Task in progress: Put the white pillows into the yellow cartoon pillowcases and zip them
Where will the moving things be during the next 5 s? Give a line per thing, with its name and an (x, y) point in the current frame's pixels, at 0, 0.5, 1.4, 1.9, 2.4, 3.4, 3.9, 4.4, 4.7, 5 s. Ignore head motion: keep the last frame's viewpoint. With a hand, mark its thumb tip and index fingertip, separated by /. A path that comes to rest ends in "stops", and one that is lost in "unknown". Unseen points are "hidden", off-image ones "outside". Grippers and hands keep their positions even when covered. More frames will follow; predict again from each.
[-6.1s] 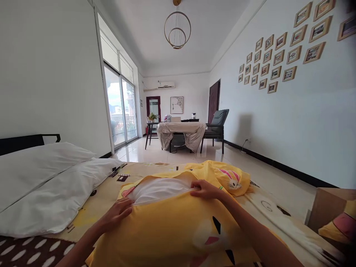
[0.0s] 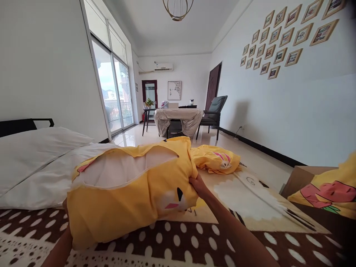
white pillow in yellow cartoon pillowcase: (133, 189) (157, 187) (159, 198) (156, 195) (162, 191) (161, 181) (160, 177) (155, 176) (160, 175) (163, 175)
right hand: (189, 179)/(185, 173) (217, 188)/(217, 190) (226, 188)/(225, 190) (144, 182)/(139, 178) (125, 184)/(127, 180) (150, 154)/(152, 159) (155, 150)/(157, 155) (107, 191)/(110, 181) (117, 188)/(122, 185) (125, 185)/(128, 180)

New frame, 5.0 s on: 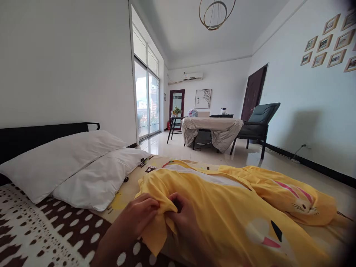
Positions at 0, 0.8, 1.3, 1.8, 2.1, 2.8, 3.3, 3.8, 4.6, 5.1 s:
white pillow in yellow cartoon pillowcase: (220, 215) (219, 216) (214, 219) (212, 222) (213, 222) (216, 225) (217, 228) (217, 225) (213, 227) (216, 227)
left hand: (155, 208)/(157, 211) (144, 211)/(141, 219) (142, 226)/(137, 231) (144, 226)/(141, 233) (141, 222)/(133, 229) (154, 224)/(153, 230) (133, 242)/(133, 256) (144, 233)/(140, 241) (128, 250)/(127, 247) (111, 252)/(112, 249)
right hand: (163, 214)/(166, 207) (152, 223)/(157, 213) (147, 225)/(149, 222) (142, 236)/(132, 243) (138, 245)/(135, 249) (150, 225)/(147, 225) (154, 236)/(150, 234) (145, 248)/(144, 245) (151, 242)/(149, 241) (145, 240)/(147, 241)

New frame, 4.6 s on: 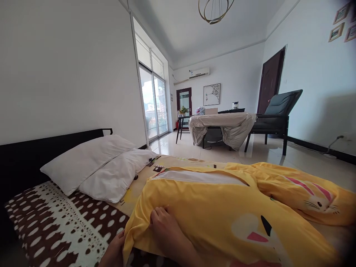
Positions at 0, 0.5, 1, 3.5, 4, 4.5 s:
left hand: (135, 231)/(135, 229) (122, 230)/(123, 229) (135, 229)/(137, 233) (140, 225)/(146, 224) (144, 235)/(147, 229) (141, 230)/(142, 227)
right hand: (152, 224)/(151, 224) (147, 223)/(149, 224) (143, 227)/(142, 233) (141, 243)/(147, 241) (144, 241)/(142, 243) (144, 240)/(144, 241)

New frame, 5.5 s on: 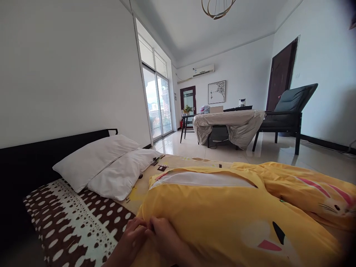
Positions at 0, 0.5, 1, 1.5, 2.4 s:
white pillow in yellow cartoon pillowcase: (220, 219) (218, 216) (218, 218) (219, 217) (207, 225)
left hand: (146, 234)/(150, 237) (150, 222)/(152, 224) (142, 224)/(148, 228) (152, 217)/(154, 215) (141, 234)/(141, 231)
right hand: (148, 232)/(148, 235) (155, 227)/(152, 229) (164, 224)/(164, 228) (158, 228)/(161, 231) (201, 237)/(203, 241)

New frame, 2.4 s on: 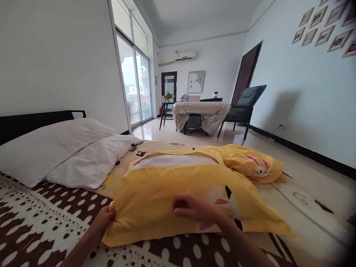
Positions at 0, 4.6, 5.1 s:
white pillow in yellow cartoon pillowcase: (181, 197) (201, 219) (198, 217)
left hand: (119, 215)/(119, 213) (123, 157)/(119, 157) (86, 152)/(90, 165)
right hand: (177, 206)/(178, 209) (304, 162)/(301, 166) unknown

